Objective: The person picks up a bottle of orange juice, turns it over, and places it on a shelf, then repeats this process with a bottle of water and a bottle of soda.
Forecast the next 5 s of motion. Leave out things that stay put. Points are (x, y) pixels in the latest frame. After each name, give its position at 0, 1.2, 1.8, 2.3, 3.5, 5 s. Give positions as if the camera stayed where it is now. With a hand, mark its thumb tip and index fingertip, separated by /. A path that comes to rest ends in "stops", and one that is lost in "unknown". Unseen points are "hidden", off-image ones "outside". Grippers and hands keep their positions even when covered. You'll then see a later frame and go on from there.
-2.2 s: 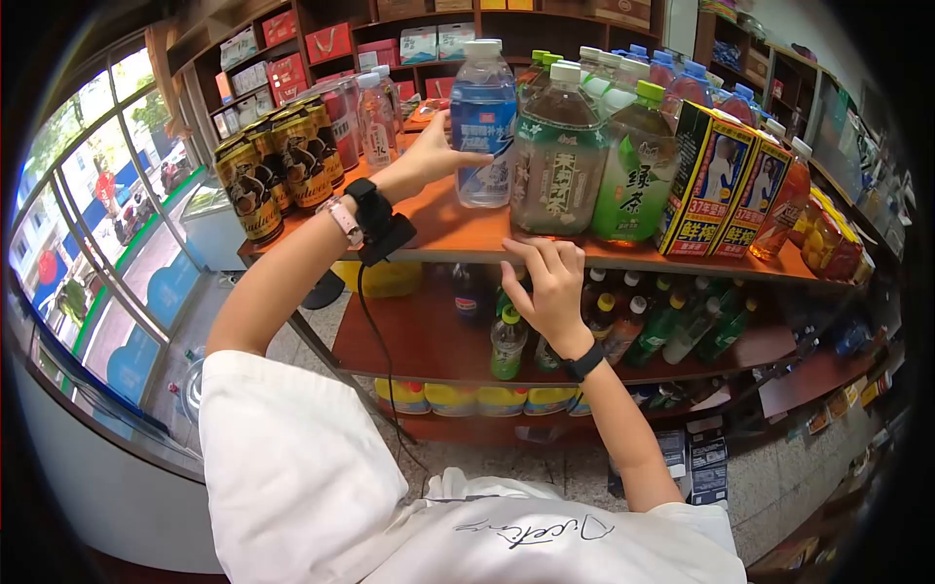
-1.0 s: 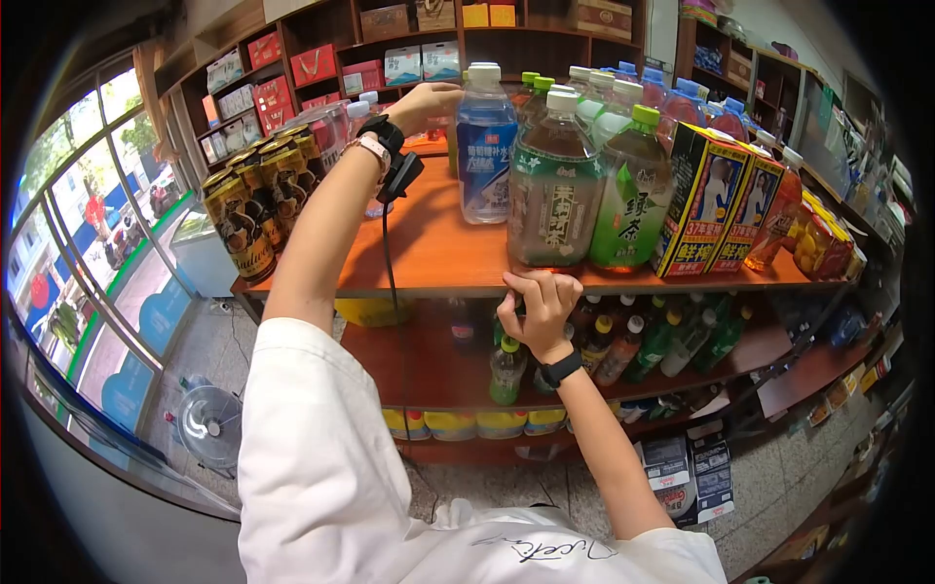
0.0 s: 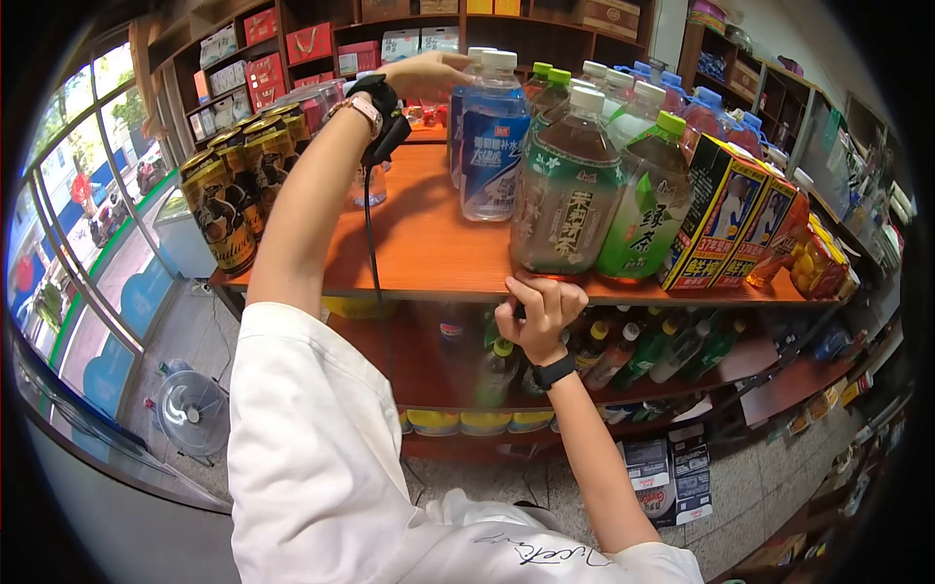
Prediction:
small clear pinkish water bottle: (371, 175) (371, 175) (371, 175) (368, 156) (344, 146) (344, 146)
small clear pinkish water bottle: (423, 118) (423, 118) (423, 118) (423, 118) (396, 129) (324, 164)
left hand: (475, 81)/(472, 61) (497, 125)/(479, 88) (500, 146)/(495, 136) (387, 107)/(355, 83) (379, 95)/(356, 67) (324, 103)/(300, 84)

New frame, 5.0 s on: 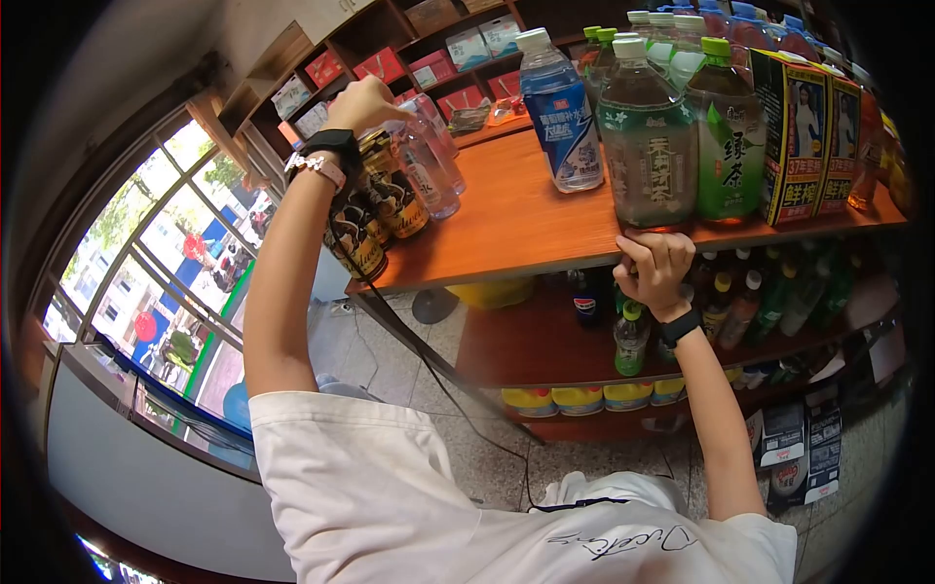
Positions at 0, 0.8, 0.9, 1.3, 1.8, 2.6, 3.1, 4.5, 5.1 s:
left hand: (407, 120)/(379, 110) (343, 198)/(306, 210) (341, 205)/(313, 211) (353, 200)/(333, 190) (364, 224)/(338, 198) (819, 510)/(819, 512) unknown
right hand: (622, 256)/(622, 239) (624, 255)/(622, 240) (624, 255)/(622, 240) (624, 256)/(622, 241) (620, 261)/(624, 244) outside unknown

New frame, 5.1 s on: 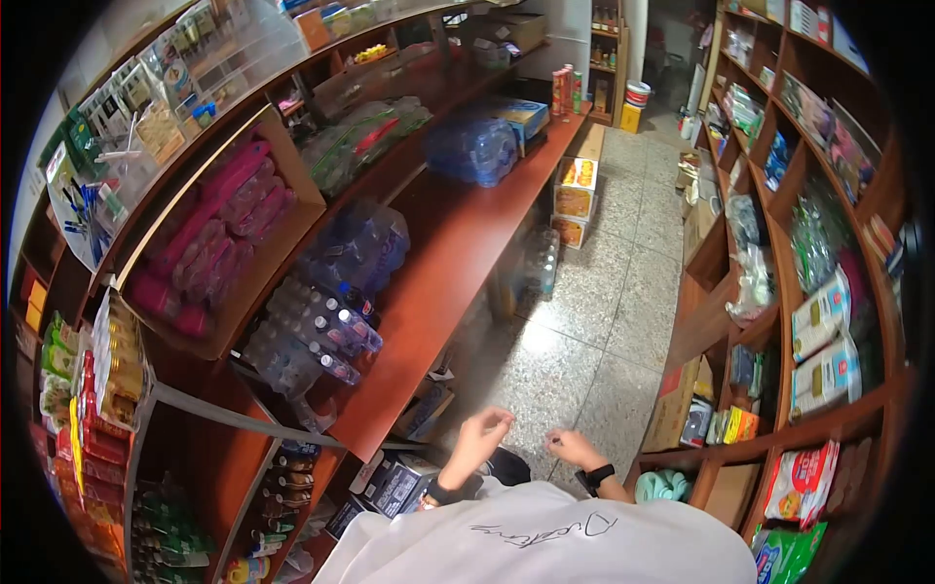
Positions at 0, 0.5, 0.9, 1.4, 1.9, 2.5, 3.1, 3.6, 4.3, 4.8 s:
Pepsi bottle with blue cap: (358, 304) (358, 304) (358, 304) (355, 299) (386, 307) (475, 467) (524, 579) outside outside outside
left hand: (507, 422)/(509, 419) (421, 347)/(421, 346) (381, 317)/(381, 319) (365, 293)/(352, 298) (408, 321)/(403, 327) (482, 448)/(457, 471) (531, 549)/(522, 572) outside outside outside
right hand: (547, 445)/(550, 436) (452, 347)/(453, 341) (397, 315)/(393, 309) (355, 300)/(344, 285) (387, 311)/(371, 301) (490, 459)/(454, 484) (543, 579)/outside outside outside unknown

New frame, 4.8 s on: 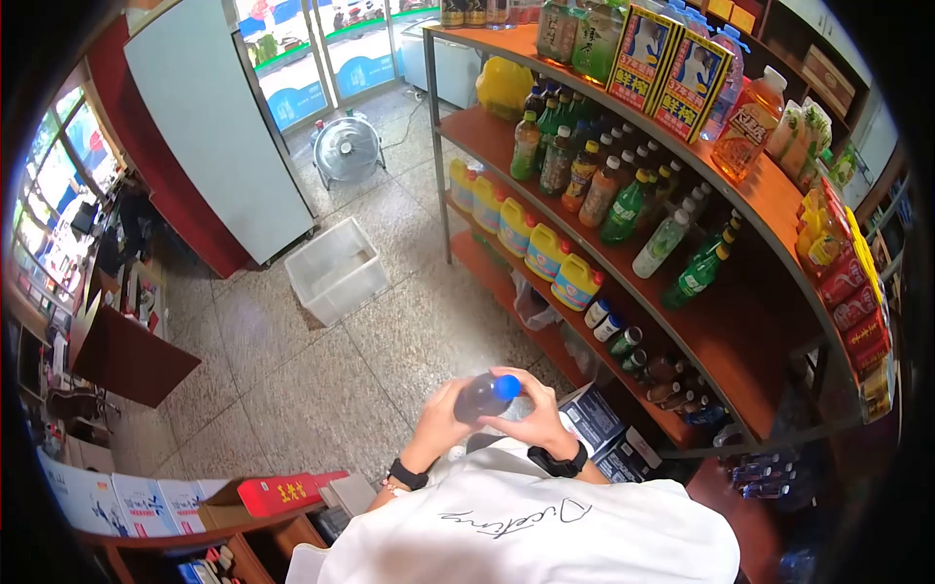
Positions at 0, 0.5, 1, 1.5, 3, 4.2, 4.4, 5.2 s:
Pepsi bottle with blue cap: (485, 399) (443, 256) (452, 183) (472, 138) (521, 124) hidden hidden hidden
left hand: (485, 419)/(473, 382) (451, 298)/(444, 278) (454, 230)/(446, 222) (473, 158)/(473, 152) (488, 237)/(494, 236) (531, 559)/(537, 560) outside outside
right hand: (483, 419)/(497, 373) (441, 270)/(450, 237) (447, 181)/(458, 162) (462, 143)/(487, 135) (466, 282)/(478, 296) (505, 580)/(510, 583) outside outside

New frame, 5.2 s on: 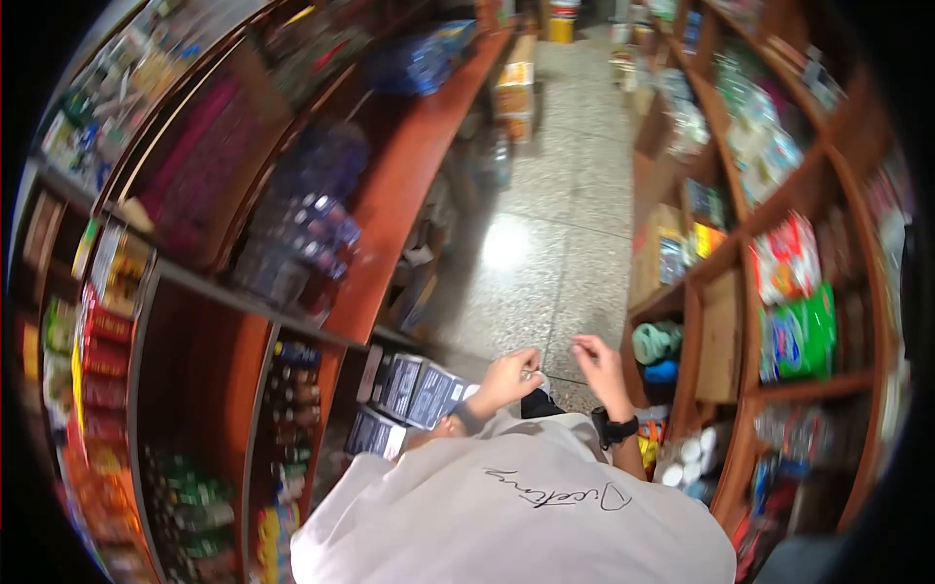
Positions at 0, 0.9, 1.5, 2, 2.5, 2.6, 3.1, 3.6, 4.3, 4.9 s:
clear bluish bottle with white cap: hidden (334, 218) (334, 218) (336, 217) (362, 218) (369, 220) (408, 240) (525, 268) (483, 411) (440, 473)
left hand: (537, 375)/(530, 366) (405, 222)/(399, 221) (348, 214)/(342, 216) (330, 195)/(313, 208) (348, 189)/(334, 203) (355, 188)/(338, 203) (403, 184)/(385, 225) (509, 210)/(520, 243) (467, 373)/(469, 431) (428, 473)/(427, 488)
right hand: (578, 350)/(577, 342) (421, 209)/(418, 208) (348, 201)/(344, 201) (337, 199)/(322, 200) (368, 199)/(353, 220) (373, 196)/(356, 222) (427, 204)/(404, 230) (531, 219)/(506, 255) (505, 372)/(495, 405) (452, 474)/(444, 484)

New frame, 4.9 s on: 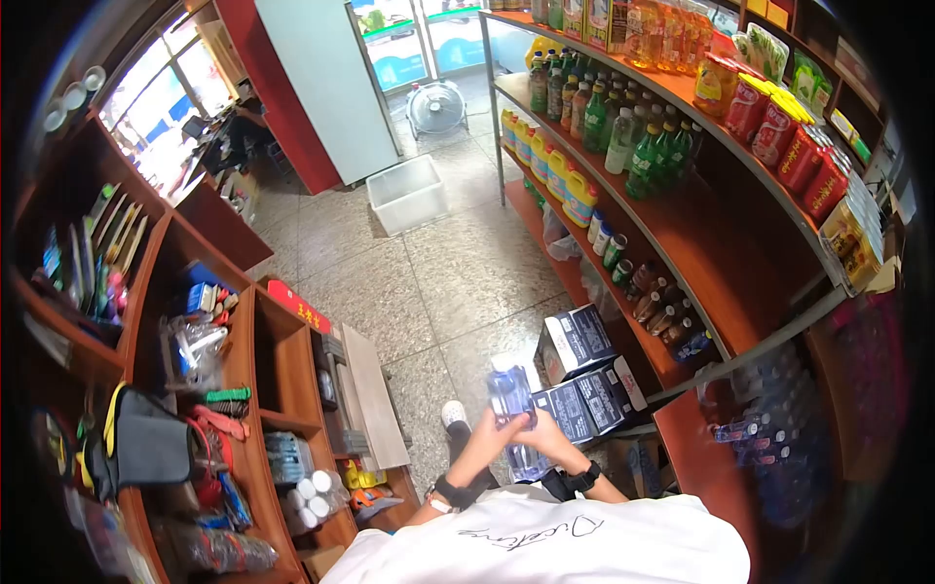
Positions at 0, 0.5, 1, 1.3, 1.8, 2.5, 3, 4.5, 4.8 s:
clear bluish bottle with white cap: (514, 407) (431, 305) (418, 275) (444, 250) (468, 173) (454, 119) (474, 93) (552, 82) hidden
left hand: (525, 419)/(515, 400) (419, 301)/(421, 293) (407, 274)/(407, 259) (432, 242)/(434, 227) (461, 157)/(461, 151) (448, 103)/(449, 100) (470, 79)/(469, 73) (548, 76)/(551, 75) (552, 81)/(556, 79)
right hand: (506, 432)/(505, 414) (407, 317)/(416, 301) (395, 282)/(408, 261) (421, 249)/(434, 232) (452, 166)/(463, 153) (441, 109)/(452, 101) (463, 83)/(476, 80) (526, 77)/(540, 70) (532, 75)/(543, 69)

